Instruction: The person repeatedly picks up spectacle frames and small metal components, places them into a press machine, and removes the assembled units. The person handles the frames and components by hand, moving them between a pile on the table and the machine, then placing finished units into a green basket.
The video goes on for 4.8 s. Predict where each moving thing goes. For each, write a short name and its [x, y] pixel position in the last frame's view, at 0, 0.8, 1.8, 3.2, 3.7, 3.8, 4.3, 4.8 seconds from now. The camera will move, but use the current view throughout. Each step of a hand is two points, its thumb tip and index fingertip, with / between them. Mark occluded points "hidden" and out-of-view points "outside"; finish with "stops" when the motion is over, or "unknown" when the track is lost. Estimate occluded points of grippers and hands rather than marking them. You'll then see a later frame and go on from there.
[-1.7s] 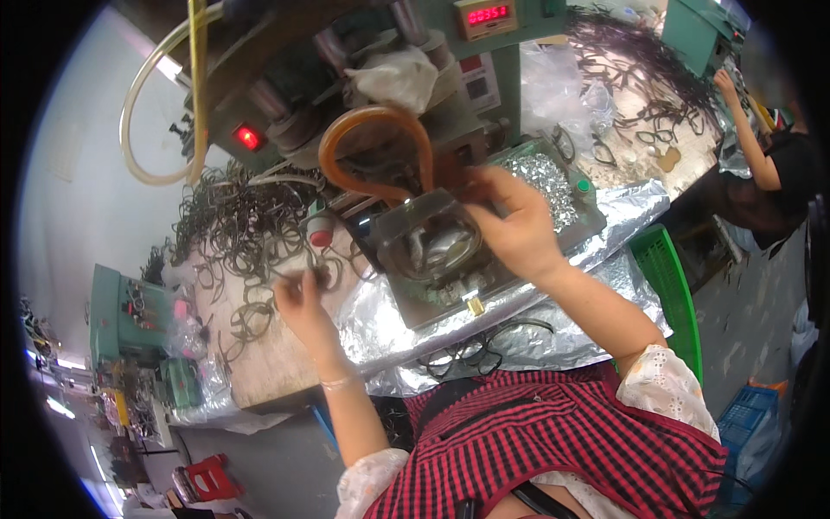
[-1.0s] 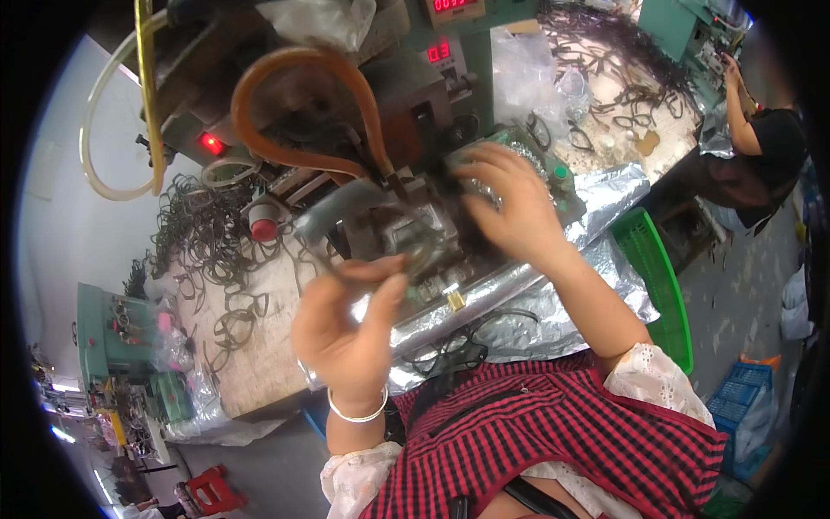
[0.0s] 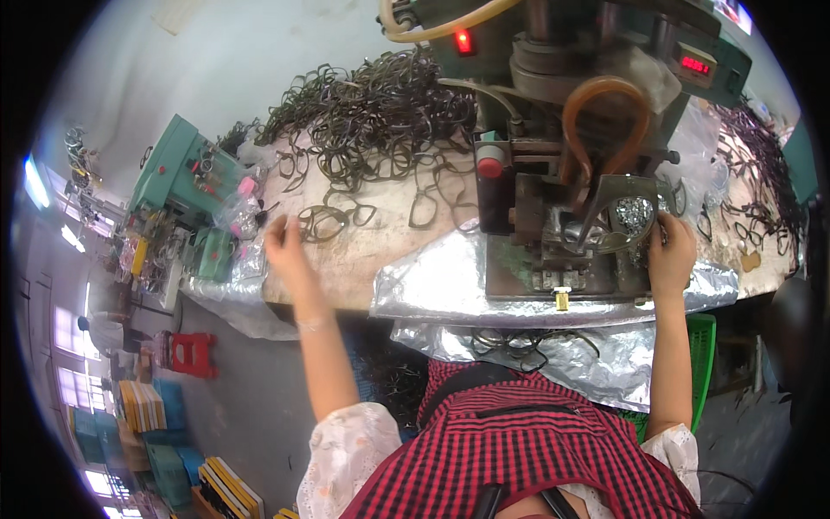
dark spectacle frame: hidden hidden hidden [363, 137] [509, 215] [530, 205] [518, 202] [525, 194]
left hand: [296, 219]/[287, 217] [362, 203]/[346, 175] [373, 178]/[331, 142] [354, 138]/[355, 140] [527, 263]/[518, 230] [561, 253]/[554, 214] [557, 250]/[552, 218] [557, 256]/[554, 226]
right hand: [659, 225]/[662, 216] [628, 225]/[628, 205] [650, 224]/[662, 189] [678, 262]/[674, 251] [653, 259]/[663, 252] [650, 252]/[657, 247] [663, 226]/[663, 222] [624, 205]/[625, 199]

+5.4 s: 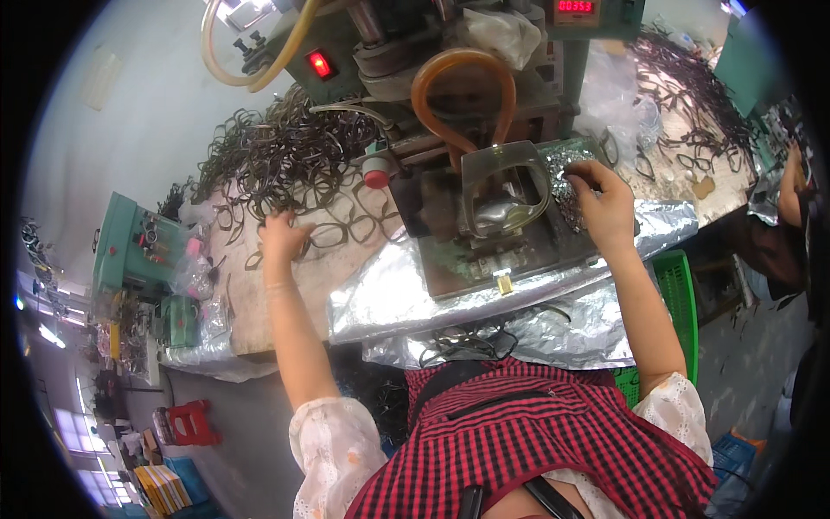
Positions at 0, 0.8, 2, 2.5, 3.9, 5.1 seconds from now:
dark spectacle frame: [503, 191] [465, 206] hidden hidden hidden hidden
dark spectacle frame: [342, 232] [330, 237] [453, 204] [504, 197] hidden hidden
dark spectacle frame: hidden [292, 274] [292, 274] [292, 274] [303, 160] [520, 197]
left hand: [312, 226]/[297, 220] [341, 235]/[335, 229] [486, 248]/[473, 222] [240, 272]/[228, 261] [329, 190]/[303, 168] [316, 254]/[303, 249]
right hand: [582, 182]/[578, 171] [514, 192]/[516, 159] [570, 188]/[573, 182] [579, 174]/[576, 164] [505, 190]/[496, 147] [596, 181]/[596, 172]

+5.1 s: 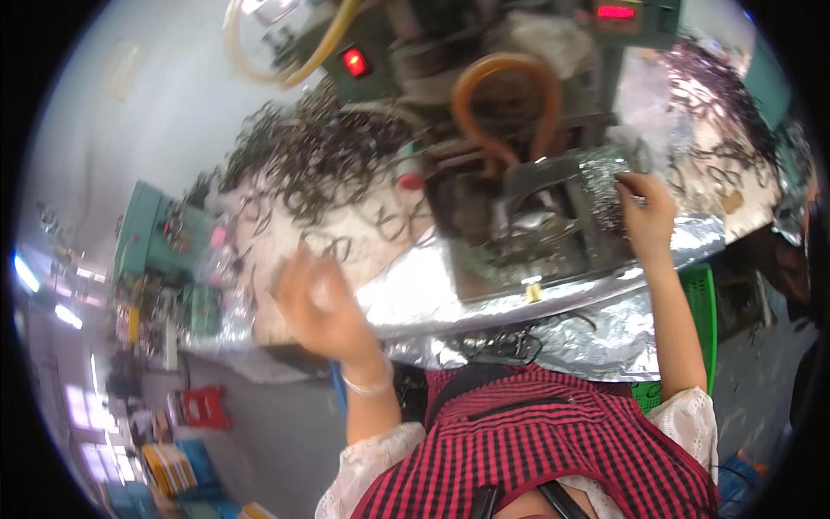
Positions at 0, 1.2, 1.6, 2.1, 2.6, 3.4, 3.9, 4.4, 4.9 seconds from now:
dark spectacle frame: [545, 201] [484, 204] hidden hidden hidden hidden hidden hidden hidden
dark spectacle frame: hidden [386, 227] [342, 159] [502, 204] [509, 210] [509, 210] [509, 210] hidden hidden
dark spectacle frame: hidden hidden hidden hidden hidden [350, 229] [349, 208] [494, 192] [499, 201]
left hand: [337, 258]/[324, 252] [375, 242]/[367, 242] [343, 213]/[328, 196] [498, 252]/[489, 226] [308, 286]/[294, 272] [361, 230]/[352, 228] [365, 228]/[352, 228] [503, 246]/[484, 226] [500, 261]/[482, 235]
right hand: [621, 186]/[621, 177] [539, 196]/[543, 161] [533, 205]/[533, 162] [608, 194]/[612, 187] [627, 198]/[628, 190] [610, 227]/[607, 211] [537, 197]/[543, 161] [602, 205]/[605, 192] [612, 182]/[614, 182]

